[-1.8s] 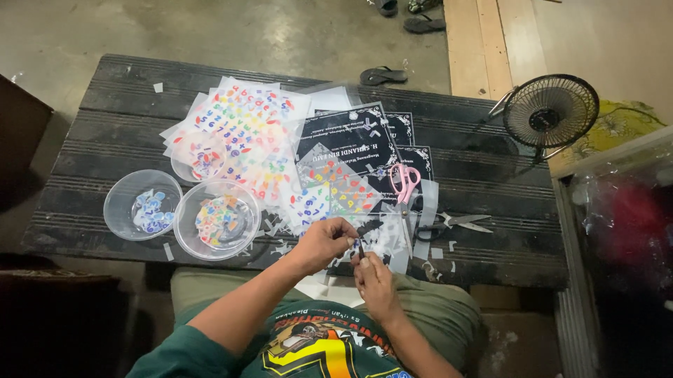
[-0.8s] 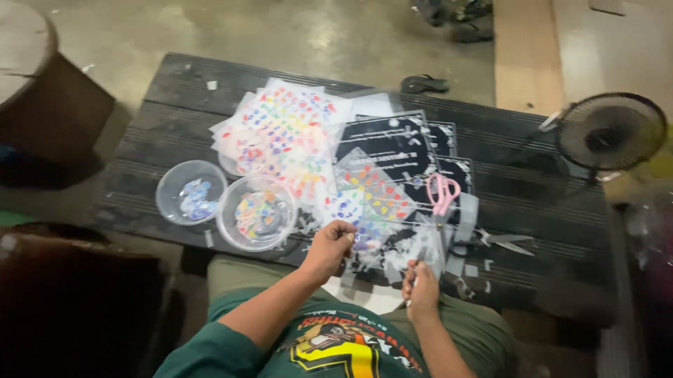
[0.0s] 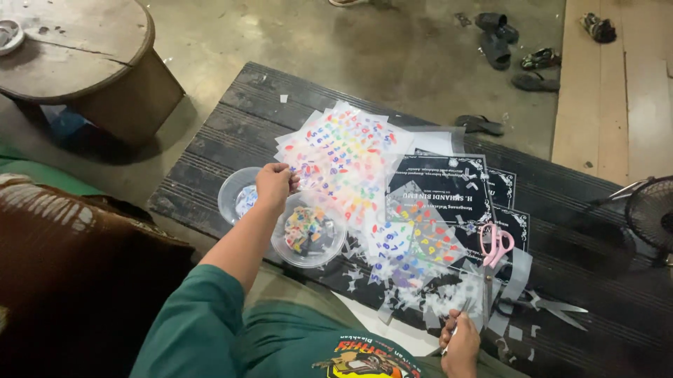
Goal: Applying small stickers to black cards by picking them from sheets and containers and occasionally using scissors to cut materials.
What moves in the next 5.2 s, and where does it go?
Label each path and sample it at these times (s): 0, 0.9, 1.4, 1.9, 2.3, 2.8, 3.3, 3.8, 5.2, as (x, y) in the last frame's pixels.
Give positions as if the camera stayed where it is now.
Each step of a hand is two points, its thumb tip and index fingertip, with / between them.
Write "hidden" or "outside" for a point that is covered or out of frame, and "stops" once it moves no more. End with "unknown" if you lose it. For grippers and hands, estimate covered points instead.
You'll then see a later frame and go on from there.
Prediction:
small dark thread snips: (455, 327) (448, 335) (445, 330) (446, 332) (445, 332) (442, 330) (442, 314) (458, 310) (425, 312)
clear strip of blue number stickers: hidden hidden hidden hidden hidden (373, 242) (401, 249) (428, 307) (429, 243)
left hand: (287, 171)/(288, 167) (383, 282)/(382, 266) (397, 299)/(405, 274) (385, 274)/(380, 247) (385, 269)/(372, 248) (372, 256)/(368, 257) (392, 276)/(398, 266) (401, 306)/(408, 296) (419, 276)/(415, 278)
right hand: (465, 314)/(451, 314) (459, 317)/(449, 312) (452, 315)/(444, 310) (452, 313)/(446, 311) (452, 312)/(444, 310) (448, 314)/(441, 311) (431, 311)/(424, 308) (439, 303)/(438, 301) (428, 312)/(413, 307)

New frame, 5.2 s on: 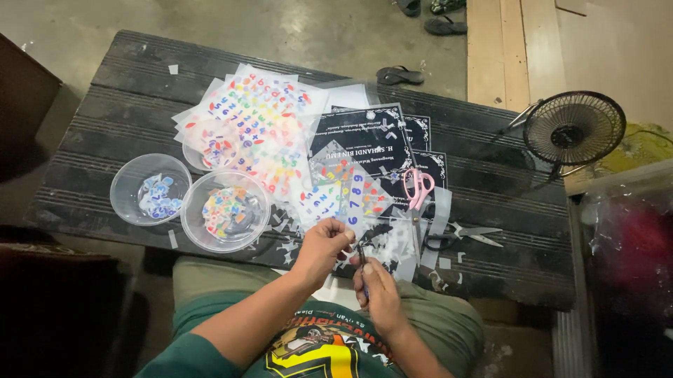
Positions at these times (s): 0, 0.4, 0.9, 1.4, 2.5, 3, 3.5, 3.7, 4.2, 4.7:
clear strip of blue number stickers: (355, 200) (375, 225) (377, 239) (381, 237) (383, 241) (393, 244) stops
left hand: (352, 233)/(348, 236) (354, 238)/(355, 240) (355, 245)/(356, 242) (356, 242)/(351, 248) (364, 249)/(354, 251) stops
right hand: (365, 266)/(351, 265) (373, 265)/(355, 264) (373, 267)/(357, 291) (367, 270)/(358, 284) stops

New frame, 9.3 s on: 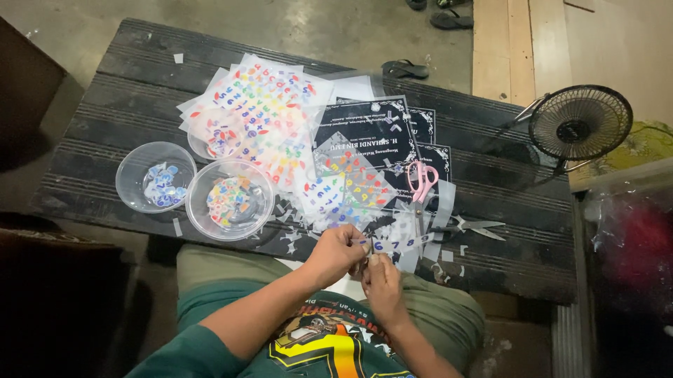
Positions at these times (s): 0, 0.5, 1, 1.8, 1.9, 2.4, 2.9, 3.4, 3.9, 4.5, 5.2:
small dark thread snips: (372, 251) (371, 250) (371, 250) (371, 249) (371, 249) (368, 249) (368, 243) (392, 254) (384, 241) (390, 241) (368, 250)
clear strip of blue number stickers: (401, 244) (400, 237) (397, 224) (395, 224) (395, 224) (405, 222) (420, 180) stops
left hand: (368, 245)/(362, 250) (367, 244)/(362, 250) (368, 243)/(362, 253) (367, 244)/(363, 251) (366, 245)/(362, 249) (368, 243)/(360, 250) (367, 239)/(359, 245) (348, 233)/(348, 227) (358, 238)/(356, 238) (362, 244)/(358, 247) (357, 230)/(352, 234)
right hand: (372, 256)/(369, 276) (373, 254)/(371, 273) (371, 253)/(369, 272) (372, 252)/(370, 270) (372, 251)/(369, 270) (371, 251)/(369, 268) (370, 246)/(366, 266) (391, 254)/(380, 259) (374, 245)/(367, 240) (375, 246)/(375, 240) (369, 256)/(356, 268)

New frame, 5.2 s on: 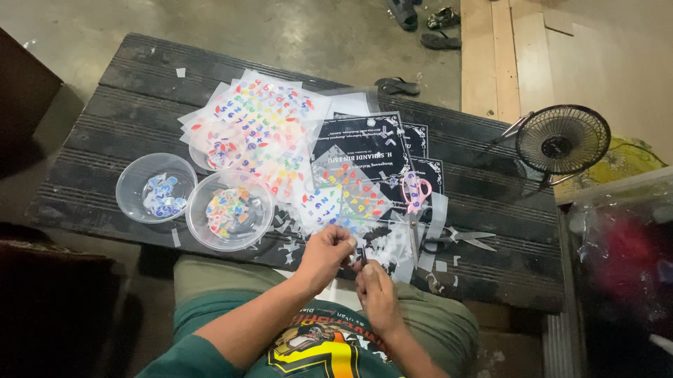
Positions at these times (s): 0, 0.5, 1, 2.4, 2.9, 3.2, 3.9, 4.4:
left hand: (355, 239)/(349, 243) (359, 246)/(353, 252) (360, 246)/(351, 253) (359, 249)/(354, 255) (360, 249)/(354, 254) (361, 249)/(355, 255) (360, 253)/(353, 258) (359, 241)/(353, 245)
right hand: (367, 265)/(354, 277) (368, 262)/(365, 281) (368, 262)/(363, 281) (368, 264)/(365, 283) (370, 264)/(367, 285) (369, 263)/(363, 279) (368, 267)/(359, 281) (370, 267)/(356, 274)

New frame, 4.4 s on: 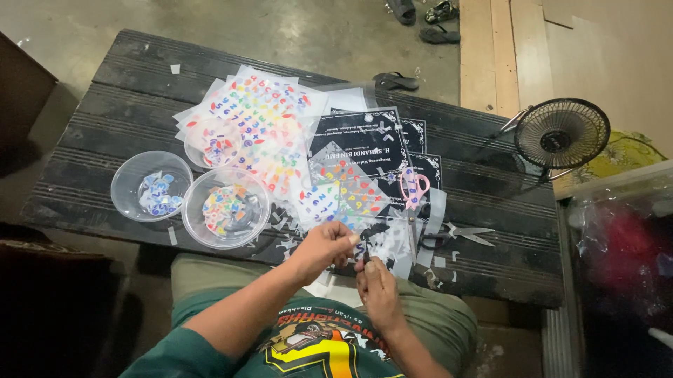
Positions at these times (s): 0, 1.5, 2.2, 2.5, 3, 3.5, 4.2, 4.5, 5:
left hand: (358, 238)/(351, 242) (360, 251)/(355, 258) (357, 255)/(352, 261) (363, 255)/(357, 261) (363, 248)/(356, 258) (359, 244)/(355, 250) (361, 239)/(351, 250) (362, 241)/(353, 249) (363, 249)/(357, 257)

